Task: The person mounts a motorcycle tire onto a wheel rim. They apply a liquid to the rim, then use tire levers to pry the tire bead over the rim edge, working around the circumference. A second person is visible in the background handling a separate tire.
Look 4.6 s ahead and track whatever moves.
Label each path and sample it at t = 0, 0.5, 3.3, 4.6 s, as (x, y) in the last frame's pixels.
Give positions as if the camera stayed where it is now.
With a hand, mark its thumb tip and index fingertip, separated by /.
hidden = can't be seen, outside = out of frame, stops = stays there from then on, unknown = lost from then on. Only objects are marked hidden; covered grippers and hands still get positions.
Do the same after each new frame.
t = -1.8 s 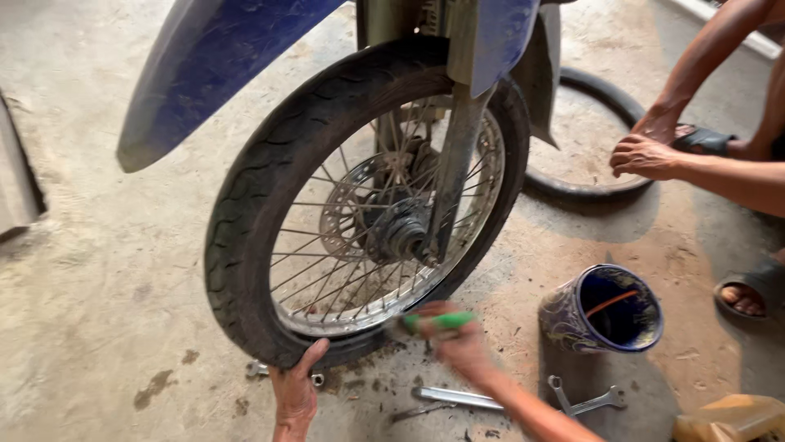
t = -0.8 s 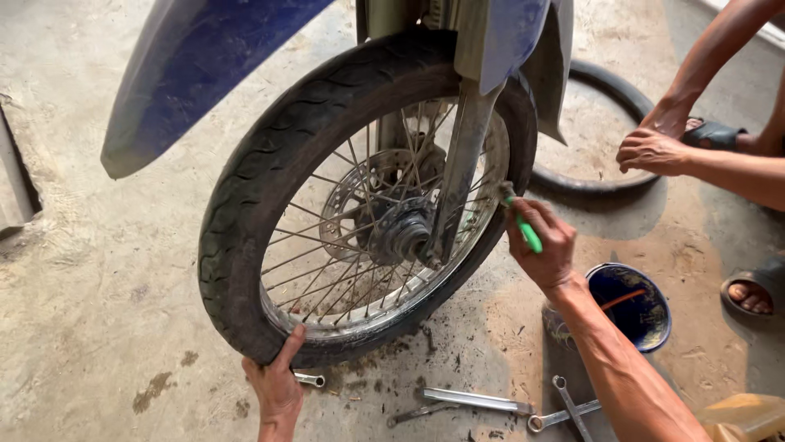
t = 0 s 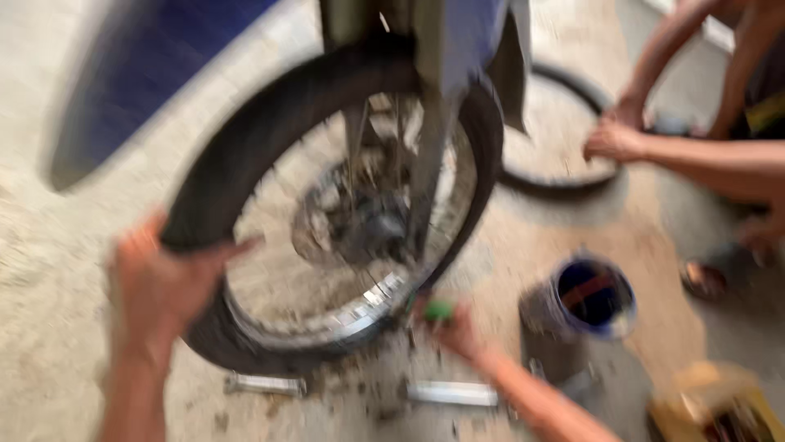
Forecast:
green-handled brush: (434, 311) (564, 283) (477, 261) (507, 285)
left hand: (256, 249)/(212, 240) (294, 333)/(256, 326) (267, 319)/(195, 320) (270, 243)/(174, 210)
right hand: (422, 314)/(415, 310) (565, 290)/(568, 286) (474, 257)/(460, 249) (503, 280)/(494, 272)

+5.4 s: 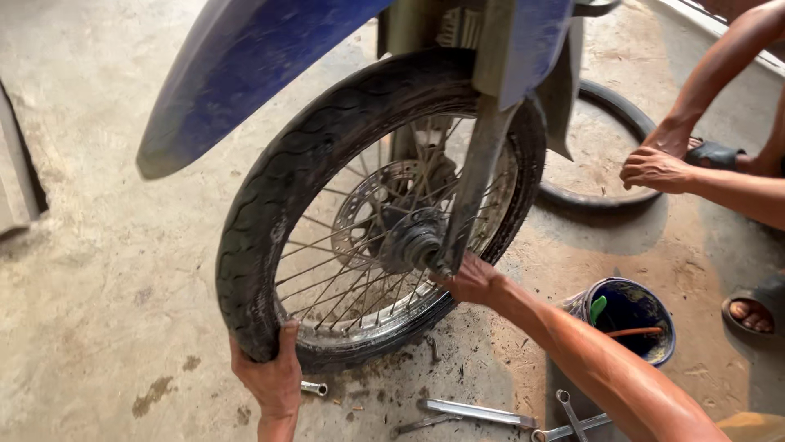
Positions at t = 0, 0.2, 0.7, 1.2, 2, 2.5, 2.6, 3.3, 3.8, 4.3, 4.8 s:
spoked motorcycle wheel with black tire: (383, 219) (381, 219) (374, 214) (373, 217) (376, 227) (386, 227) (388, 228) (398, 226) stops
steel tire lever: (478, 413) (478, 413) (478, 413) (478, 413) (456, 416) (486, 407) (495, 401) (491, 391) (476, 403) (468, 415) (462, 416)
left hand: (287, 322)/(255, 306) (285, 325)/(250, 309) (284, 325)/(245, 312) (312, 335)/(276, 325) (323, 349)/(305, 359) (315, 386)/(327, 353) (315, 381)/(325, 350) outside (439, 437)/(443, 435) (403, 427)/(403, 433) outside
right hand: (447, 269)/(433, 266) (439, 271)/(429, 270) (433, 280)/(424, 275) (420, 283)/(436, 253) (465, 418)/(463, 403) (483, 417)/(488, 407) (496, 411)/(501, 403) (513, 381)/(506, 388) (496, 397)/(491, 403) outside outside/(493, 420)

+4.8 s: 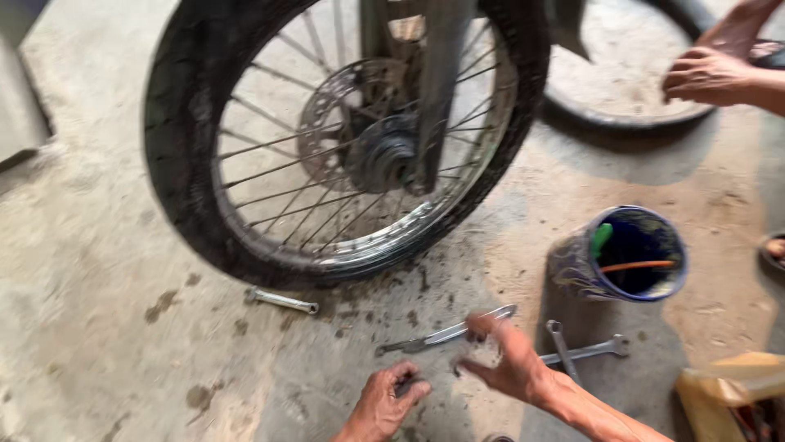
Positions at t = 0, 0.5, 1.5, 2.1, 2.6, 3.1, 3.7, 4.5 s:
spoked motorcycle wheel with black tire: (350, 117) (350, 117) (317, 112) (311, 110) (306, 113) (285, 108) (290, 98) (251, 84)
steel tire lever: (466, 350) (621, 305) (456, 284) (290, 292) (207, 295) (275, 222) (333, 194) (237, 284)
left hand: (426, 386)/(420, 388) (467, 370)/(455, 356) (255, 285)/(262, 271) (248, 292)/(259, 269) (266, 269)/(257, 240) (231, 256)/(225, 236) (234, 253)/(233, 225) (211, 234)/(204, 214)
right hand: (464, 359)/(472, 332) (542, 292)/(532, 296) (535, 315)/(532, 296) (316, 283)/(323, 283) (260, 315)/(271, 304) (395, 276)/(395, 263) (389, 244)/(410, 241) (327, 285)/(325, 293)

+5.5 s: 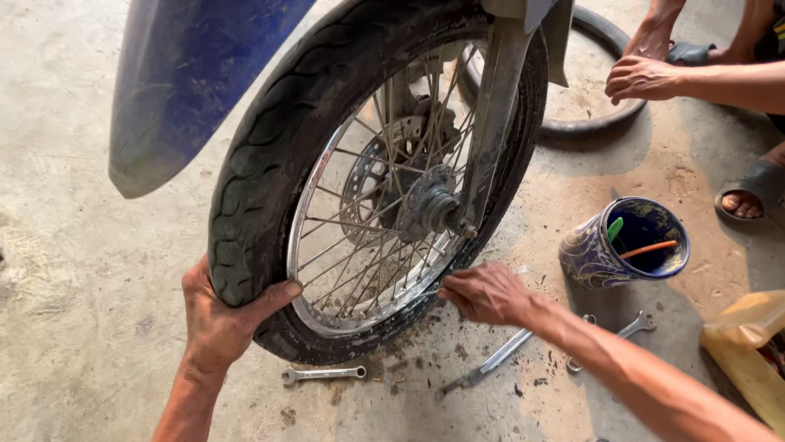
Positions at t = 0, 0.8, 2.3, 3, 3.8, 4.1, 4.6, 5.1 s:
steel tire lever: (451, 291) (438, 276) (409, 358) (418, 301) (433, 279) (378, 365) (372, 358) (421, 422)
left hand: (297, 286)/(278, 261) (297, 286)/(277, 259) (304, 311)/(302, 311) (311, 311)/(308, 309) (304, 308)/(297, 303) (306, 311)/(298, 306) (298, 291)/(285, 280) (323, 319)/(311, 304)
right hand: (441, 298)/(452, 301) (416, 295)/(447, 297) (402, 369)/(394, 353) (404, 321)/(421, 319) (390, 327)/(417, 322) (371, 370)/(379, 372) (375, 364)/(386, 370) (433, 382)/(422, 369)

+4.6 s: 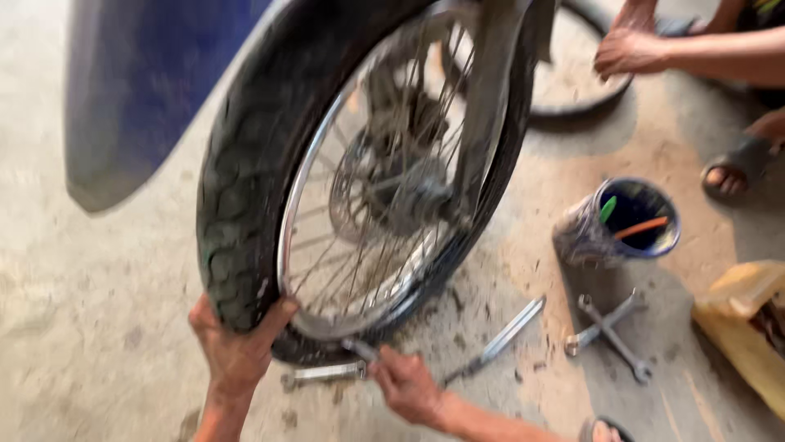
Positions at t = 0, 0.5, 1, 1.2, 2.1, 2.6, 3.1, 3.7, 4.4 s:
steel tire lever: (374, 359) (429, 421) (472, 412) stops
left hand: (293, 295)/(279, 284) (321, 322)/(308, 308) (402, 328)/(394, 297) (404, 321)/(398, 292) (404, 329)/(395, 309) (413, 327)/(404, 305) (407, 313)/(401, 314) (427, 306)/(417, 295) (444, 299)/(439, 272)
right hand: (375, 361)/(386, 366) (435, 375)/(423, 363) (454, 286)/(441, 254) (455, 283)/(444, 255) (455, 290)/(441, 283) (436, 304)/(431, 298) (467, 274)/(456, 248) (457, 290)/(436, 267) (458, 277)/(450, 265)

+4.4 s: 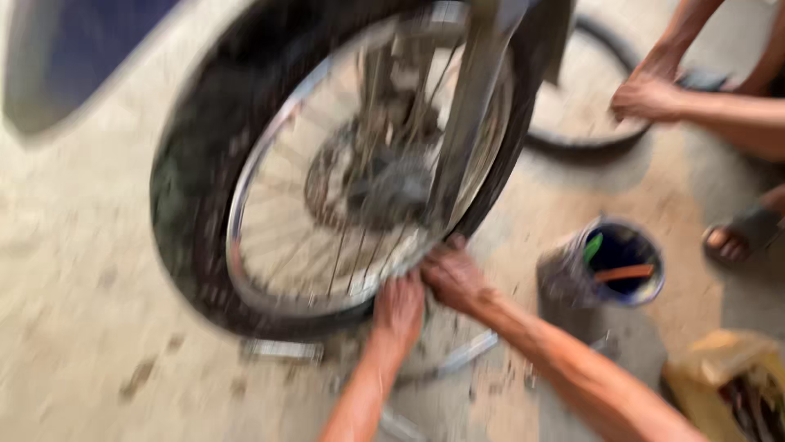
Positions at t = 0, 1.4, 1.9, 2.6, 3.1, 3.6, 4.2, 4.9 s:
steel tire lever: (395, 425) (399, 292) (359, 337) (321, 342) (392, 276) (353, 350) (281, 357) (393, 294)
left hand: (407, 303)/(408, 276) (290, 327)/(281, 314) (291, 332)/(285, 318) (245, 307)/(240, 283) (243, 302)/(230, 273) (244, 301)/(232, 265) (262, 309)/(244, 269) (266, 315)/(258, 287)
right hand: (423, 284)/(418, 271) (386, 301)/(394, 297) (379, 353)/(375, 343) (350, 354)/(343, 341) (385, 293)/(411, 294) (363, 354)/(375, 366) (288, 366)/(285, 366) (387, 301)/(411, 310)

